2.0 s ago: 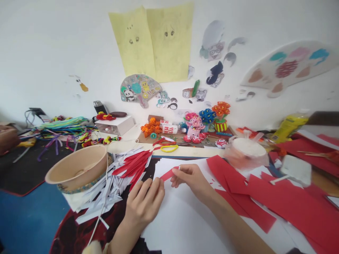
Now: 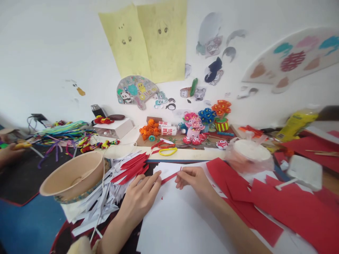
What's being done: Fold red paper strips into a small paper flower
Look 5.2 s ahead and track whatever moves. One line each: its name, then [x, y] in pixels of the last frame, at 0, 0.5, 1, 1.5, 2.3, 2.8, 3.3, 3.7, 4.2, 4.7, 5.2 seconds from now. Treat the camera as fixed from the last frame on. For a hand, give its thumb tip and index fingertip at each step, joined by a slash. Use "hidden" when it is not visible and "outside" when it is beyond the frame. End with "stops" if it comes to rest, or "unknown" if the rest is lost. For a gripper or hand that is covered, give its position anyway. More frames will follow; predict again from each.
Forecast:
red paper strip: [169, 178] [171, 176] [171, 183] [163, 187] hidden hidden hidden hidden hidden hidden hidden
white paper strip: [167, 171] [168, 173] [166, 181] [162, 183] hidden hidden hidden hidden hidden hidden hidden
red paper strip: hidden hidden hidden [155, 167] [172, 176] [168, 177] [172, 177] [166, 179] [173, 170] [177, 169] [177, 170]
left hand: [155, 185]/[161, 181] [159, 187]/[166, 180] [156, 184]/[157, 177] [148, 174]/[149, 176] [165, 185]/[169, 179] [165, 182]/[166, 179] [169, 176]/[172, 176] [157, 164]/[165, 169] [172, 174]/[173, 170] [176, 173]/[177, 171] [148, 172]/[150, 170]
right hand: [175, 171]/[176, 182] [176, 170]/[174, 182] [174, 171]/[178, 184] [172, 176]/[179, 187] [172, 178]/[169, 183] [172, 180]/[169, 185] [177, 170]/[177, 173] [172, 175]/[170, 177] [180, 169]/[180, 167] [185, 168]/[183, 170] [186, 171]/[181, 166]

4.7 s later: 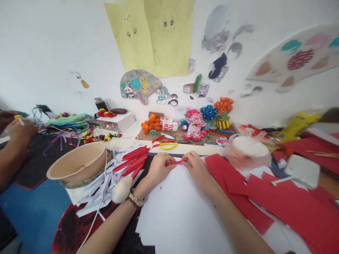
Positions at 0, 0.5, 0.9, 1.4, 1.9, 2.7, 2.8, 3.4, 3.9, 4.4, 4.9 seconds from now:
white paper strip: hidden hidden [138, 175] [145, 185] [171, 183] [184, 176] [183, 172] hidden hidden hidden hidden
red paper strip: hidden hidden hidden [157, 163] [155, 172] [177, 173] [181, 179] [179, 183] [179, 183] [181, 181] [180, 180]
white paper strip: hidden hidden hidden hidden hidden hidden hidden hidden hidden [122, 169] [170, 173]
left hand: [174, 165]/[176, 164] [148, 163]/[150, 161] [136, 177]/[134, 180] [150, 175]/[148, 184] [154, 177]/[152, 182] [172, 178]/[171, 179] [175, 182]/[176, 182] [136, 174]/[137, 177] [125, 176]/[123, 181] [113, 169]/[113, 169] [159, 171]/[160, 173]
right hand: [184, 161]/[182, 163] [184, 164]/[180, 159] [181, 162]/[180, 155] [163, 177]/[161, 168] [174, 173]/[179, 180] [191, 167]/[193, 172] [191, 165]/[191, 169] [184, 184]/[180, 181] [180, 184]/[176, 186] [182, 181]/[179, 182] [179, 173]/[174, 168]

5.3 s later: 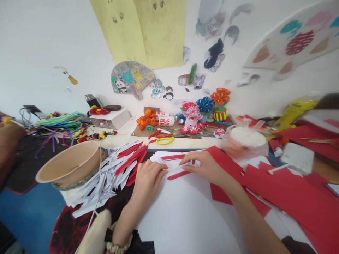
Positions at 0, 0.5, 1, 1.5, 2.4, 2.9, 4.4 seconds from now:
red paper strip: [156, 181] [158, 180] [159, 178] [166, 167] [178, 175] [176, 164] [176, 164]
left hand: [165, 170]/[167, 173] [168, 175]/[171, 177] [155, 177]/[155, 180] [166, 168]/[165, 172] [168, 176]/[169, 173] [124, 175]/[124, 176] [151, 170]/[151, 175]
right hand: [182, 167]/[180, 167] [186, 171]/[184, 173] [186, 174]/[185, 173] [185, 176]/[183, 169] [186, 174]/[183, 175] [186, 165]/[183, 165] [189, 154]/[187, 157]

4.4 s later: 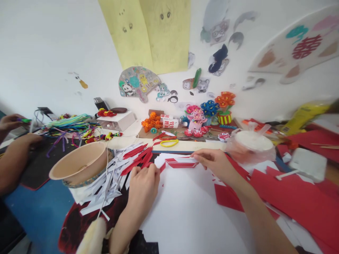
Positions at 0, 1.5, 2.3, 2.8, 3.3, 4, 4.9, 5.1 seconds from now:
white paper strip: [183, 157] [178, 183] [179, 178] hidden hidden hidden hidden hidden
red paper strip: hidden hidden [145, 169] [156, 170] [166, 177] [169, 175] [179, 178] [178, 178]
left hand: [156, 171]/[156, 176] [171, 186]/[171, 187] [139, 174]/[139, 178] [149, 170]/[147, 175] [160, 179]/[159, 175] [164, 176]/[164, 176] [171, 179]/[176, 176] [140, 171]/[141, 172]
right hand: [194, 156]/[192, 159] [185, 183]/[183, 182] [189, 178]/[188, 177] [169, 179]/[163, 167] [170, 177]/[169, 175] [174, 175]/[169, 174] [185, 177]/[183, 181] [185, 177]/[184, 183]

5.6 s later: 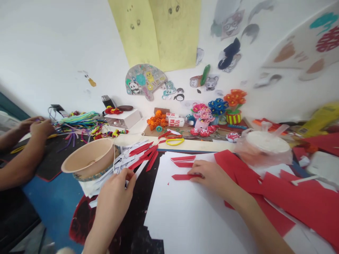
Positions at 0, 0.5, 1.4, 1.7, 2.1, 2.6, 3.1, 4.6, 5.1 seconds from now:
white paper strip: [139, 171] [181, 167] [186, 169] [186, 169] [187, 169] [192, 157] [193, 153] [190, 175] [186, 171]
left hand: [134, 175]/[133, 180] [182, 169]/[178, 168] [179, 171]/[182, 173] [178, 171]/[182, 174] [179, 170]/[180, 173] [181, 177]/[182, 176] [181, 176]/[180, 177] [183, 177]/[184, 178] [181, 173]/[183, 172]
right hand: [191, 177]/[187, 177] [187, 168]/[185, 155] [191, 171]/[189, 173] [192, 171]/[190, 175] [194, 168]/[189, 171] [206, 155]/[200, 155] [207, 154]/[202, 153] [198, 176]/[195, 178] [195, 173]/[193, 173]

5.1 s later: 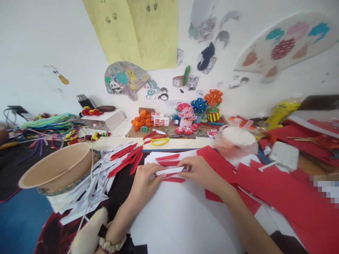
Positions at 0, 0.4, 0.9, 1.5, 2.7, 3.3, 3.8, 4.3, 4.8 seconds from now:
red paper strip: [174, 180] [174, 180] [170, 179] [168, 178] [165, 187] stops
white paper strip: [170, 171] [170, 174] [162, 176] [166, 184] hidden hidden hidden hidden hidden
left hand: [165, 174]/[167, 173] [163, 175]/[166, 174] [154, 179]/[155, 176] [156, 179]/[156, 177] [153, 191]/[156, 185] [160, 189]/[160, 191] [161, 190]/[160, 190] [153, 190]/[155, 188] [156, 192]/[156, 191]
right hand: [179, 172]/[177, 173] [179, 179]/[176, 180] [176, 184]/[174, 178] [183, 183]/[183, 181] [176, 193]/[173, 186] [174, 191]/[175, 192] [175, 188]/[175, 189] [178, 186]/[175, 183] [178, 187]/[177, 186]

